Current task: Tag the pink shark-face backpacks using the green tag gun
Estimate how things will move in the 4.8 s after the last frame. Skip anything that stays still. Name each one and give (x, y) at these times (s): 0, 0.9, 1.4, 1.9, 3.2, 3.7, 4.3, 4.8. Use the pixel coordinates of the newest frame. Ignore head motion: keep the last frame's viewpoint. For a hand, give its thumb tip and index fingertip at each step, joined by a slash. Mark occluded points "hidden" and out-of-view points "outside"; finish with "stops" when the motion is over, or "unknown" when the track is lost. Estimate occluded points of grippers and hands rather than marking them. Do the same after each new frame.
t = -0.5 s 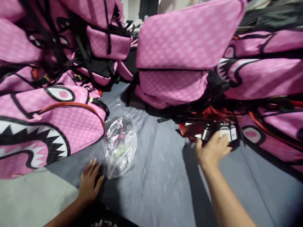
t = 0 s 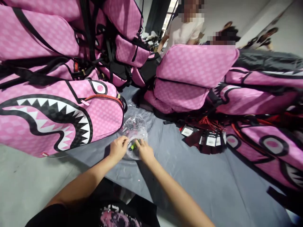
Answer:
green tag gun: (133, 147) (149, 169) hidden hidden outside outside (196, 223) (198, 226)
pink shark-face backpack: (62, 118) (62, 118) (119, 163) (147, 172) (139, 165) (136, 164) (136, 159) (138, 158)
clear plastic bag of small parts: (135, 134) (149, 116) stops
left hand: (127, 140)/(129, 141) (109, 83)/(99, 65) (116, 205)/(111, 186) (110, 168)/(118, 170) (182, 179)/(184, 178) (182, 193)/(172, 179) (174, 196)/(171, 185) (174, 194)/(169, 188)
right hand: (138, 146)/(133, 141) (143, 169)/(145, 166) unknown

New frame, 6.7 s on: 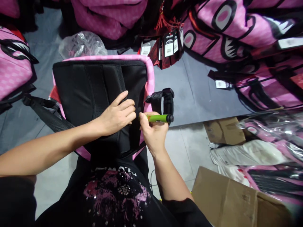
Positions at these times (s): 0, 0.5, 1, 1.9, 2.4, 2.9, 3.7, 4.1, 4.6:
green tag gun: (158, 118) (161, 121) (166, 164) (122, 147) (134, 133) (127, 115) stops
pink shark-face backpack: (104, 107) (108, 113) (103, 127) (117, 144) (116, 137) (115, 133) (110, 130) (108, 129) (109, 132)
left hand: (133, 118)/(130, 116) (135, 120)/(130, 116) (124, 123)/(120, 117) (106, 101)/(109, 74) (109, 109)/(125, 71) (113, 102)/(122, 72) (112, 97)/(118, 74) stops
right hand: (143, 113)/(143, 117) (143, 116)/(143, 116) (146, 155)/(148, 137) (112, 137)/(107, 132) (123, 130)/(119, 120) (116, 116)/(115, 112) (119, 117)/(112, 113) (119, 115)/(112, 113) (118, 115)/(114, 110)

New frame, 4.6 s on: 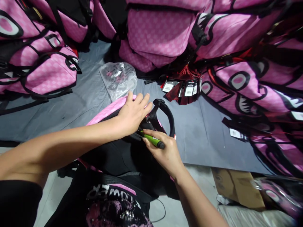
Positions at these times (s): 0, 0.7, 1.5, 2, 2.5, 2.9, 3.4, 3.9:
green tag gun: (152, 140) (150, 140) (139, 137) (140, 137) (139, 135) (139, 134) (137, 132) (138, 132)
pink shark-face backpack: (128, 150) (132, 155) (136, 163) (138, 161) (134, 161) (134, 159) stops
left hand: (140, 119)/(151, 103) (140, 120)/(151, 103) (121, 122)/(146, 95) (121, 115)/(145, 97) (123, 113)/(144, 97) stops
right hand: (144, 138)/(141, 132) (142, 136)/(142, 132) (133, 135)/(133, 127) (133, 133)/(132, 127) (132, 131)/(131, 125) stops

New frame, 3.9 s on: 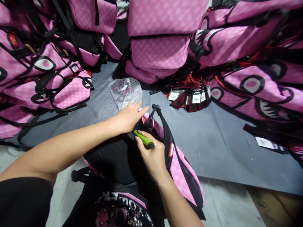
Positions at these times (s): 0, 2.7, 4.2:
green tag gun: (143, 139) hidden (155, 117)
pink shark-face backpack: (141, 165) (132, 159) (133, 164)
clear plastic bag of small parts: (125, 92) hidden (140, 99)
left hand: (130, 122)/(147, 107) (112, 127)/(124, 116) (114, 128)/(125, 114)

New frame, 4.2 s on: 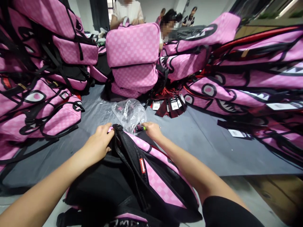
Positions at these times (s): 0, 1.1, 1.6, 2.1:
green tag gun: (144, 128) (128, 149) (117, 161) (117, 160)
pink shark-face backpack: (130, 180) (119, 188) (121, 185) (121, 181)
left hand: (107, 146)/(116, 131) (99, 156)/(85, 135) (100, 161)/(95, 145) (102, 160)/(95, 144)
right hand: (146, 127)/(142, 126) (118, 146)/(112, 148) (125, 156)/(120, 158) (123, 156)/(121, 158)

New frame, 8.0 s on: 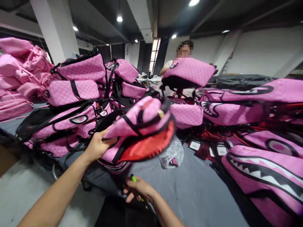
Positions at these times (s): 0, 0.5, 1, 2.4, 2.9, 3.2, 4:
green tag gun: (136, 185) (161, 204) outside (177, 210) (185, 188) (189, 195) (181, 186)
pink shark-face backpack: (136, 134) outside (139, 191) (143, 181) (139, 177) (139, 172) (136, 168)
left hand: (116, 139)/(115, 134) outside (112, 218)/(118, 225) (163, 161)/(154, 153) (161, 181)/(160, 172) (162, 181)/(159, 175) (161, 179)/(158, 176)

